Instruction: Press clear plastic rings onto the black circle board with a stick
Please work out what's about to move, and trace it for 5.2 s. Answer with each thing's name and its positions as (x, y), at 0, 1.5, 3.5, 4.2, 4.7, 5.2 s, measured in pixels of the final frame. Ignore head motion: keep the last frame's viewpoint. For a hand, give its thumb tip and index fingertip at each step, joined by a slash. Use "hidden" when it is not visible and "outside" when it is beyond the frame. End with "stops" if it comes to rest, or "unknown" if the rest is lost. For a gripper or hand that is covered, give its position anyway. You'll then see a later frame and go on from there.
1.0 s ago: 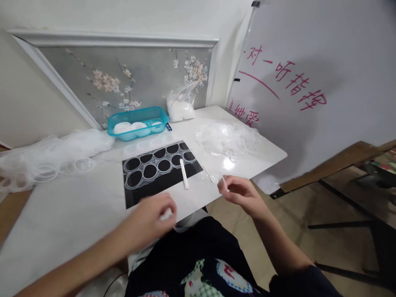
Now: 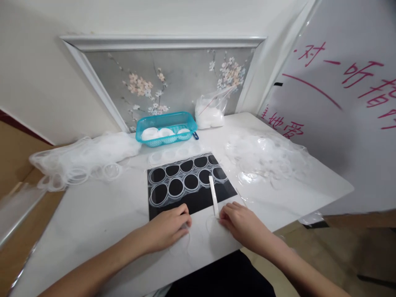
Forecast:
white stick tool: (214, 196) (214, 196) hidden hidden (199, 184) (199, 188)
bunch of clear plastic rings: (185, 233) (148, 206) (140, 222) (138, 221) (152, 225) (164, 228)
left hand: (186, 230)/(189, 230) (149, 197)/(152, 199) (153, 209)/(147, 214) (151, 211)/(147, 215) unknown
right hand: (224, 218)/(224, 223) (224, 187)/(218, 186) unknown

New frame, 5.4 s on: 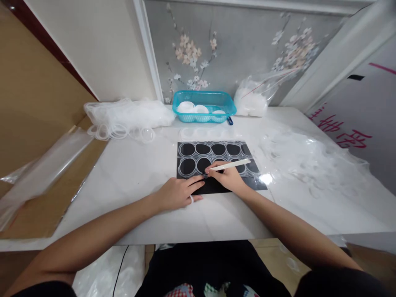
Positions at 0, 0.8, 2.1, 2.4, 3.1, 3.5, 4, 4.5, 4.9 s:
white stick tool: (228, 165) (224, 189) hidden (239, 158) (251, 157) (246, 163) (247, 165) (247, 190) (289, 150)
bunch of clear plastic rings: (191, 200) (192, 198) (203, 198) (198, 193) (182, 183) (203, 197) (213, 182) (211, 181) (209, 177)
clear sheet with circle cutouts: (212, 159) (213, 159) (216, 166) (211, 162) (212, 155) (217, 153) stops
left hand: (201, 195)/(203, 182) (201, 195)/(204, 178) (207, 196)/(210, 184) (204, 186)/(208, 174) (197, 172)/(195, 179) (213, 186)/(217, 195) (214, 175)/(216, 171) (212, 178)/(216, 173) (212, 173)/(216, 176)

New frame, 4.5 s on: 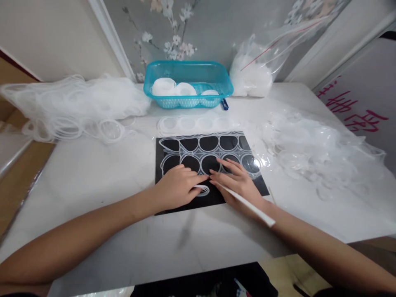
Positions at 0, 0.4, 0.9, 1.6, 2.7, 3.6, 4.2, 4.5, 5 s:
white stick tool: (245, 203) (308, 156) (274, 172) (271, 172) (317, 162) (269, 182) (278, 162) (275, 156) (274, 154)
bunch of clear plastic rings: (201, 191) (198, 188) (207, 210) (208, 209) (232, 193) (230, 188) (227, 186) (228, 179) (224, 176)
clear sheet with circle cutouts: (205, 156) (207, 157) (205, 156) (205, 157) (206, 152) (204, 154) (201, 155) (198, 157) (196, 157)
left hand: (201, 187)/(207, 179) (202, 184)/(207, 185) (222, 190)/(221, 190) (218, 187)/(221, 188) (232, 184)/(231, 187) (231, 181)/(234, 181) (228, 177)/(234, 177) (235, 165)/(238, 165) (234, 164)/(233, 164)
right hand: (215, 183)/(206, 186) (261, 134)/(254, 138) (241, 173)/(237, 174) (239, 172)/(234, 172) (275, 157)/(268, 161) (251, 171)/(241, 170) (255, 162)/(249, 171) (253, 161)/(251, 170) (248, 160)/(241, 166)

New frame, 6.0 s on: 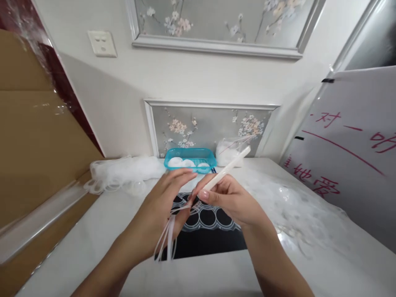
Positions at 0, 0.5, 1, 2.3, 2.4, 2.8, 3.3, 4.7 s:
white stick tool: (224, 172) (225, 171) (191, 217) stops
bunch of clear plastic rings: (168, 235) (165, 209) (164, 211) (167, 222) (167, 223) (184, 213) (192, 209) (203, 198)
left hand: (189, 200)/(199, 176) (185, 185)/(186, 190) (185, 186)/(184, 189) (192, 194)/(187, 198) (194, 198)/(189, 200) (205, 232)/(199, 192) (194, 212)/(198, 172) (197, 205)/(199, 217)
right hand: (200, 194)/(195, 200) (200, 187)/(196, 188) (198, 184)/(194, 184) (184, 244)/(163, 233) (184, 263)/(160, 265) (186, 213)/(184, 218) (176, 211)/(176, 188) (192, 208)/(196, 163)

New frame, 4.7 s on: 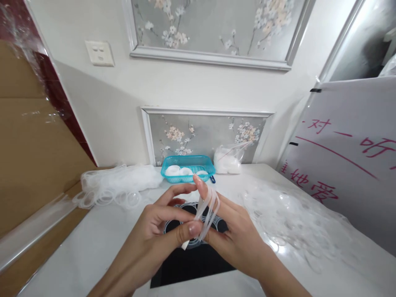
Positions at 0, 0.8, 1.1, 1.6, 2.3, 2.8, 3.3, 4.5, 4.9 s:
bunch of clear plastic rings: (208, 213) (198, 203) (204, 216) (215, 223) (211, 228) (208, 244) (214, 256) (220, 265) (215, 251)
left hand: (202, 222)/(204, 236) (205, 213)/(205, 217) (203, 224)/(205, 237) (209, 234)/(216, 240) (216, 247)/(226, 235) (226, 284)/(245, 249) (209, 262)/(232, 281) (216, 277)/(231, 289) (219, 278)/(231, 274)
right hand: (195, 224)/(199, 175) (194, 218)/(182, 181) (199, 233)/(189, 184) (226, 265)/(196, 196) (203, 263)/(181, 225) outside/(168, 255) outside/(173, 279) outside/(181, 287) outside/(172, 254)

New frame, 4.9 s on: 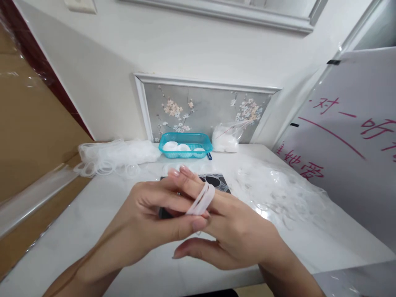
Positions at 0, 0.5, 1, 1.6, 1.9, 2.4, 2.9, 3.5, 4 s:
bunch of clear plastic rings: (202, 203) (202, 199) (200, 221) (203, 223) (204, 223) (211, 221) (209, 220) (208, 221) (177, 162)
left hand: (203, 222)/(214, 217) (198, 221)/(209, 219) (197, 222)/(210, 235) (197, 242)/(231, 236) (201, 243)/(233, 246) (207, 258)/(221, 260) (206, 258)/(223, 255) (209, 253)/(215, 249) (180, 161)/(181, 150)
right hand: (177, 261)/(162, 205) (180, 292)/(163, 194) outside/(156, 240) outside/(165, 246) outside/(160, 234) outside/(167, 246) outside/(167, 244) outside/(163, 239) (165, 193)/(167, 187)

